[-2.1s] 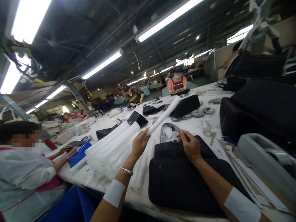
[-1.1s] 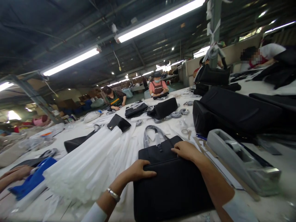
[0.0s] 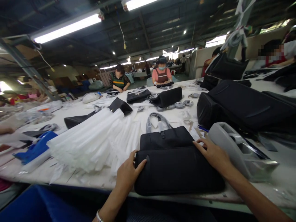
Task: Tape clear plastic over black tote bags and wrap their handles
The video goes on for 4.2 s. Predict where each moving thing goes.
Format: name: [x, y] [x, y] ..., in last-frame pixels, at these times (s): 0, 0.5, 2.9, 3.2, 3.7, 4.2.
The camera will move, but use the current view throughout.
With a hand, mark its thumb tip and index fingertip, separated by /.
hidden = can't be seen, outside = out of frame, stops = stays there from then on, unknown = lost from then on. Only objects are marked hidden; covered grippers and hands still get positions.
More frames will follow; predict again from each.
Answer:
black tote bag with wrapped handles: [175, 162] [175, 162] [172, 152] [172, 156] stops
left hand: [143, 160]/[137, 152] [144, 156]/[148, 145] [164, 164]/[169, 159] [133, 164]/[134, 170] [130, 147]/[132, 148] [138, 152]/[136, 154]
right hand: [195, 143]/[197, 143] [192, 142]/[196, 147] [164, 152]/[161, 142] [165, 154]/[161, 143] [165, 155]/[161, 144] [163, 157]/[158, 145]

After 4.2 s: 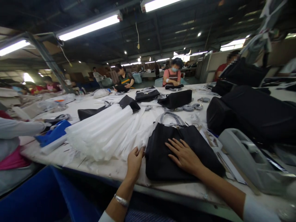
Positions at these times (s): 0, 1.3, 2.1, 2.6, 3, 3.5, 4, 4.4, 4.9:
clear plastic strip: [144, 147] [158, 130] [165, 150] [167, 151] [163, 148] [174, 149] stops
left hand: [146, 147]/[144, 149] [161, 134]/[162, 131] [184, 153]/[186, 148] [182, 152]/[184, 146] [167, 140]/[170, 135] [167, 137]/[169, 131] [190, 153]/[194, 147] stops
right hand: [170, 155]/[165, 144] [169, 156]/[165, 144] [216, 141]/[216, 140] unknown

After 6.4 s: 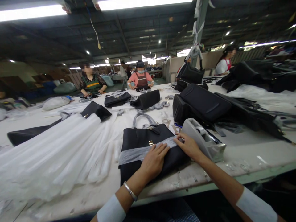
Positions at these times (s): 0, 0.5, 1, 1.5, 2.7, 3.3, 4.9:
left hand: [162, 156]/[169, 147] [168, 160]/[170, 147] stops
right hand: [175, 139]/[177, 141] [209, 132]/[207, 130] [203, 132]/[207, 137] [229, 129]/[226, 137] [171, 140]/[173, 140] [177, 137]/[184, 138] [177, 138]/[175, 137]

